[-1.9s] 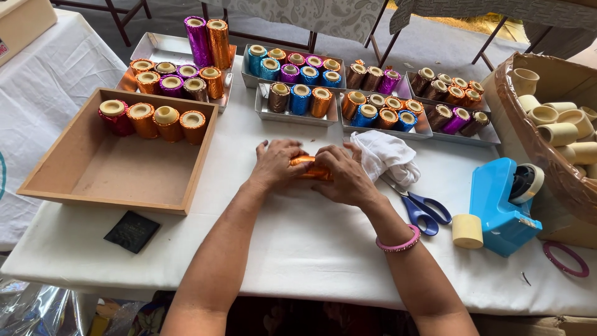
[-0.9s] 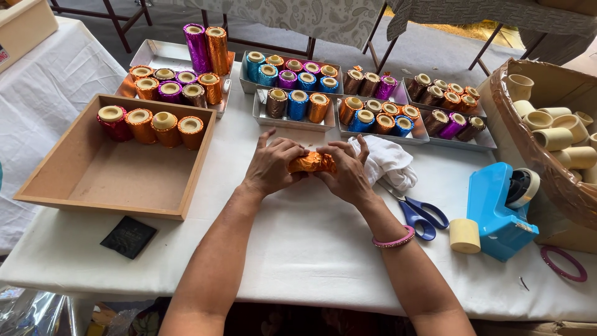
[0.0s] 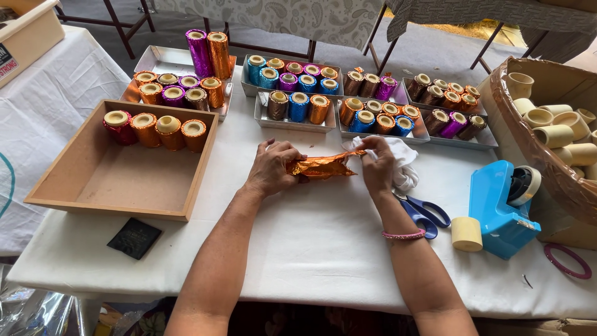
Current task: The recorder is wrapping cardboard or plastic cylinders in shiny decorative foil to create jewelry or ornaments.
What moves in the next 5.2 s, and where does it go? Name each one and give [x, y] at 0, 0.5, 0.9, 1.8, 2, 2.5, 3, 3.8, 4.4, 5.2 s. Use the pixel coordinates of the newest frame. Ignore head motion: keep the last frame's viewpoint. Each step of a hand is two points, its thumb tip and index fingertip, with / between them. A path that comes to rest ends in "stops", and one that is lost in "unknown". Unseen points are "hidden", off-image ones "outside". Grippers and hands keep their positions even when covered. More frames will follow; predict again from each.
cylinder wrapped in orange foil: [317, 167] [309, 159] [313, 161] [314, 167] [314, 167] [316, 166] [315, 165] [327, 160] stops
left hand: [299, 175]/[301, 160] [297, 174]/[294, 156] [298, 174]/[295, 158] [311, 182]/[310, 161] [306, 177]/[310, 159] [304, 163]/[302, 166] [310, 177]/[309, 162] stops
right hand: [362, 151]/[363, 142] [347, 146]/[346, 150] [354, 144]/[355, 150] [317, 178]/[319, 168] [319, 174]/[319, 168] [319, 179]/[317, 165] [318, 174]/[316, 162] [563, 194]/[572, 207] [547, 211]/[543, 209] [423, 207]/[419, 201]

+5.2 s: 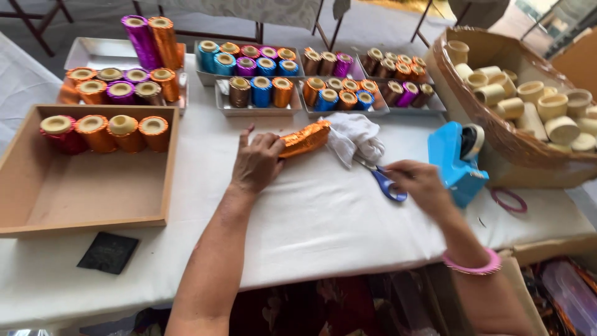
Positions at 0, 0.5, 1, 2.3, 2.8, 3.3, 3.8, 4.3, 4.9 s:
cylinder wrapped in orange foil: [298, 142] [292, 146] [297, 145] [286, 151] stops
left hand: [282, 161]/[283, 142] [283, 157]/[282, 147] [284, 161]/[281, 144] [295, 161]/[278, 120] [291, 162]/[280, 131] [287, 155]/[276, 128] [290, 153]/[280, 132] [280, 143]/[266, 123] [288, 152]/[266, 116]
right hand: [391, 173]/[386, 168] [292, 142]/[298, 125] [298, 161]/[311, 128] [296, 162]/[290, 138] [299, 155]/[298, 142] [292, 149]/[300, 106] [292, 142]/[300, 113] [300, 132]/[295, 115] [290, 143]/[294, 118]

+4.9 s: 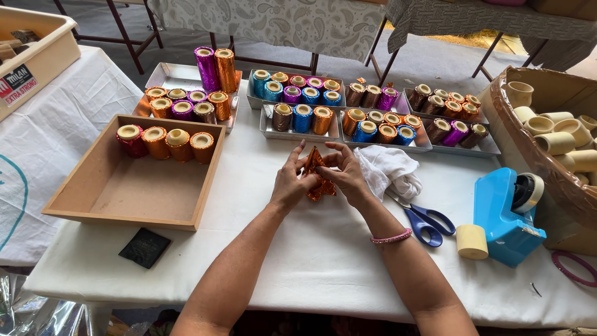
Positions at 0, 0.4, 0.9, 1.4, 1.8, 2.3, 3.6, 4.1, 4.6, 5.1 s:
left hand: [315, 177]/[299, 141] [315, 179]/[303, 139] [313, 173]/[301, 140] [313, 171]/[306, 140] [310, 172]/[308, 141] [312, 170]/[315, 150] [308, 169]/[314, 168] [315, 176]/[316, 167] [313, 178]/[312, 174] [313, 178]/[315, 164]
right hand: [319, 169]/[326, 144] [320, 169]/[319, 153] [324, 166]/[321, 150] [320, 167]/[314, 161] [323, 167]/[316, 156] [321, 170]/[319, 162] [322, 178]/[318, 166] [323, 179]/[320, 170] [320, 180]/[322, 143] [323, 177]/[321, 158]

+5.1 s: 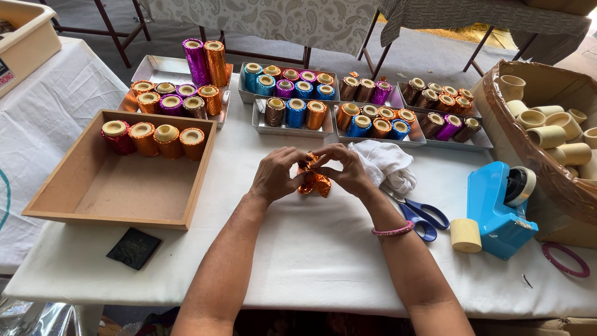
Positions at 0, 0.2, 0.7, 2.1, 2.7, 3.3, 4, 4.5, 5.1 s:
cylinder wrapped in orange foil: [312, 175] [313, 173] [316, 172] [315, 175] [317, 174] [316, 175] [317, 176] [315, 173] [315, 150]
left hand: [305, 174]/[307, 159] [311, 174]/[310, 168] [316, 176]/[317, 168] [318, 177]/[316, 169] [318, 176]/[318, 168] [318, 178]/[318, 141] [324, 174]/[314, 168] [312, 176]/[311, 160] [308, 169]/[304, 136]
right hand: [316, 173]/[314, 153] [318, 173]/[321, 160] [329, 148]/[331, 142] [535, 221]/[528, 223] [446, 219]/[445, 216] [319, 166]/[328, 148] [333, 158]/[338, 142] [337, 155]/[340, 139] [318, 164]/[340, 139]

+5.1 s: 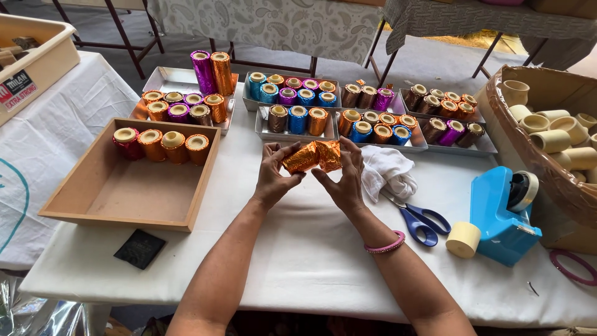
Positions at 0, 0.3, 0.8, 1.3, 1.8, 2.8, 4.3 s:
cylinder wrapped in orange foil: [311, 157] [312, 162] [314, 159] [306, 154] [308, 163] [304, 166] [302, 173]
left hand: [304, 175]/[300, 143] [306, 178]/[301, 144] [294, 172]/[300, 141] [311, 180]/[299, 146] [316, 181]/[302, 144] [312, 181]/[291, 154] [309, 180]/[299, 162]
right hand: [313, 170]/[334, 146] [312, 174]/[323, 157] [312, 175]/[318, 159] [308, 181]/[305, 165] [310, 180]/[313, 165] [320, 186]/[313, 178] [320, 185]/[311, 166]

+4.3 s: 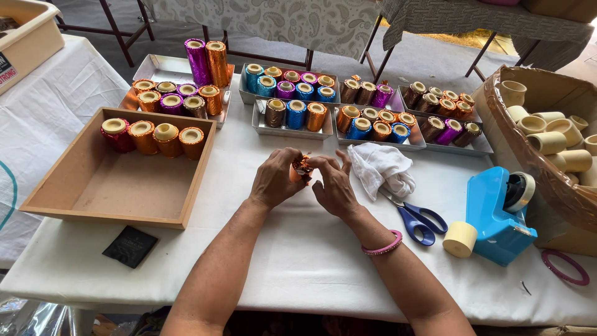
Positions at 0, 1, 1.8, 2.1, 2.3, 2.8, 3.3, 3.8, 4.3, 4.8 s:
left hand: [308, 176]/[298, 157] [311, 178]/[302, 166] [310, 176]/[304, 164] [310, 177]/[304, 166] [311, 175]/[304, 165] [307, 176]/[304, 154] [308, 180]/[302, 166] [306, 175]/[305, 163] [309, 173]/[306, 163] [313, 180]/[310, 165]
right hand: [319, 181]/[311, 162] [324, 176]/[312, 165] [324, 171]/[309, 161] [328, 174]/[310, 158] [325, 177]/[309, 160] [304, 177]/[303, 168] [303, 177]/[310, 165] [302, 177]/[309, 165] [303, 179]/[309, 166] [467, 126]/[474, 117]

